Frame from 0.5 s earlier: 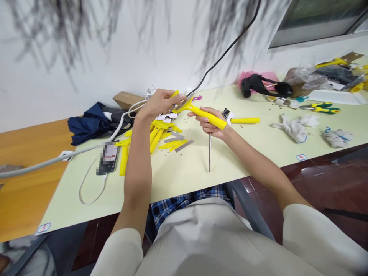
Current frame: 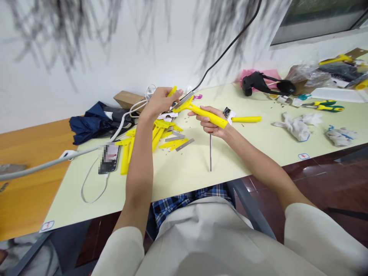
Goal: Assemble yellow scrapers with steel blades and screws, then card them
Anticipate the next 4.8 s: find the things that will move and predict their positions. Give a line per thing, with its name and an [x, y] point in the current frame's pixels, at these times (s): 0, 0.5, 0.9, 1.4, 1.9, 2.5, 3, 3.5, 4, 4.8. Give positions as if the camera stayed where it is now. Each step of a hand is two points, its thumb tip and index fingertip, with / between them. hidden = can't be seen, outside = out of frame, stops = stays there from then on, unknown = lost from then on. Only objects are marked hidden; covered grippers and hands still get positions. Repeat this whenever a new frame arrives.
yellow scraper handle: [202, 113] [201, 113] [202, 113] [202, 113] [202, 114] [202, 113] [203, 111] [210, 109] [189, 99] [175, 91]
red-handled screwdriver: [210, 143] [210, 143] [210, 143] [210, 142] [209, 143] [209, 143] [209, 142] [215, 138] [210, 71] [187, 69]
yellow clamp plate: [173, 92] [176, 93] [184, 102] [184, 102] [184, 102] [185, 104] [185, 99] [196, 87] [169, 62] [156, 62]
steel blade: [184, 100] [182, 101] hidden hidden hidden hidden [185, 92] [198, 73] [167, 39] [155, 45]
left hand: [184, 91]/[179, 101] [184, 80]/[182, 92] [196, 92]/[193, 93] [192, 94]/[189, 99] [193, 90]/[188, 96] [196, 93]/[191, 98] [187, 96]/[185, 94] [196, 84]/[195, 79] [163, 56]/[169, 50] [139, 42]/[146, 46]
right hand: [200, 106]/[191, 112] [198, 109]/[190, 114] [199, 108]/[190, 113] [199, 107]/[190, 112] [198, 108]/[191, 114] [199, 107]/[190, 114] [201, 103]/[191, 111] [209, 102]/[197, 111] [169, 84]/[181, 89] [154, 66]/[161, 71]

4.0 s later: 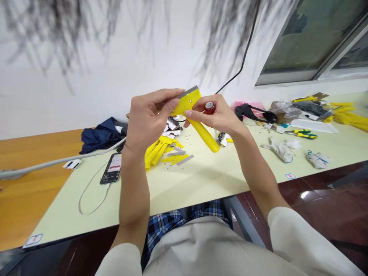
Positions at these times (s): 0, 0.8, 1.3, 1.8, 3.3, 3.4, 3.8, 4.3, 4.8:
yellow scraper handle: [197, 124] [185, 117] [188, 115] [204, 106] hidden [199, 127] [198, 123] [195, 124] [191, 123]
red-handled screwdriver: [210, 110] [195, 105] [200, 105] [218, 94] hidden [194, 113] [198, 108] [197, 109] [194, 108]
yellow clamp plate: [186, 103] [175, 99] [179, 98] [197, 87] hidden [184, 115] [185, 109] [182, 110] [178, 109]
steel blade: [187, 92] [176, 91] [177, 91] [190, 82] hidden [180, 113] [182, 105] [179, 105] [175, 106]
small screw: hidden hidden hidden hidden hidden [180, 127] [176, 118] hidden hidden
left hand: [183, 100]/[186, 96] [169, 90]/[169, 89] [175, 103]/[167, 97] [172, 163]/[170, 161] [185, 139]/[182, 139] [182, 129]/[178, 129] [178, 119]/[173, 119] [177, 117]/[169, 109] [171, 112]/[167, 108]
right hand: [185, 115]/[191, 117] [174, 102]/[177, 104] [177, 103]/[183, 112] [194, 87]/[200, 97] unknown

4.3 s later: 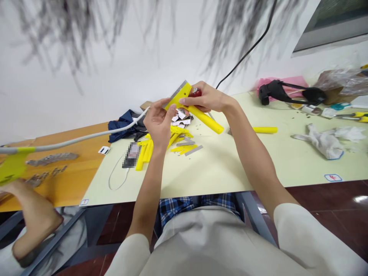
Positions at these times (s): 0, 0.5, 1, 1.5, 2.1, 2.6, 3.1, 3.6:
yellow scraper handle: [196, 112] [193, 111] [194, 113] [190, 112] [193, 108] [194, 110] [195, 114] [189, 114]
steel blade: [176, 92] [173, 93] [175, 91] [169, 95] [172, 91] [173, 92] [175, 100] hidden
small screw: hidden hidden hidden hidden hidden hidden [197, 154] [177, 88]
left hand: [175, 105]/[168, 98] [170, 101]/[168, 96] [174, 103]/[167, 99] [163, 107]/[154, 94] [193, 164]/[198, 160] [189, 160]/[190, 158] [198, 153]/[197, 154] [177, 91]/[173, 90]
right hand: [179, 107]/[186, 108] [176, 104]/[186, 107] [176, 105]/[186, 108] [172, 102]/[182, 108] [175, 99]/[183, 104] [175, 100]/[184, 106] [179, 108]/[189, 109] [172, 106]/[182, 108]

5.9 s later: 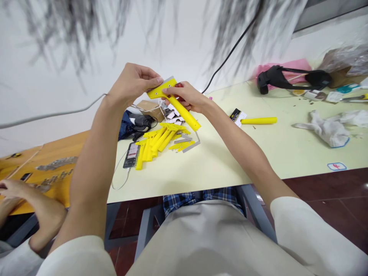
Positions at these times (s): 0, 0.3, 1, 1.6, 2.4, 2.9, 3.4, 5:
yellow scraper handle: hidden hidden [176, 91] [178, 86] [160, 105] [162, 119] [180, 139] [160, 136]
red-handled screwdriver: hidden hidden [185, 79] [187, 72] [172, 95] [207, 64] hidden [165, 119]
yellow clamp plate: [162, 90] [162, 90] [173, 65] [174, 55] [152, 79] [160, 101] [184, 125] [158, 123]
steel blade: [166, 81] [165, 81] [173, 59] [174, 46] [150, 71] [159, 93] [184, 120] [157, 119]
small screw: hidden hidden hidden hidden hidden [153, 103] [178, 125] hidden
small screw: hidden hidden hidden hidden hidden [170, 100] [189, 124] [163, 122]
left hand: [165, 80]/[161, 82] [165, 82]/[162, 83] [186, 87]/[181, 65] [189, 82]/[183, 62] [159, 84]/[149, 85] [161, 109]/[153, 108] [183, 130]/[176, 128] [157, 124]/[154, 123]

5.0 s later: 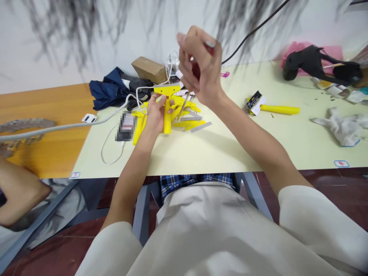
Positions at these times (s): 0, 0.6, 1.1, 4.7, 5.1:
yellow scraper handle: [167, 109] [184, 125] stops
red-handled screwdriver: [193, 83] [205, 73] [215, 65] hidden [210, 73]
yellow clamp plate: [167, 90] [194, 109] stops
steel blade: [166, 85] [197, 105] stops
small screw: [174, 90] [199, 111] stops
left hand: [167, 92]/[160, 91] [193, 113]/[186, 110] [193, 114]/[186, 110] [193, 113]/[186, 110] [192, 108]/[187, 111]

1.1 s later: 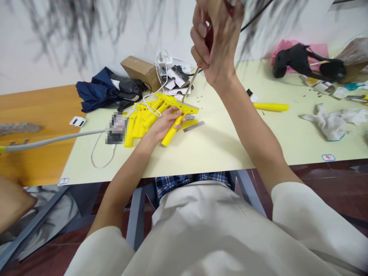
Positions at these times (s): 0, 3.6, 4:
red-handled screwdriver: [201, 63] hidden [195, 72]

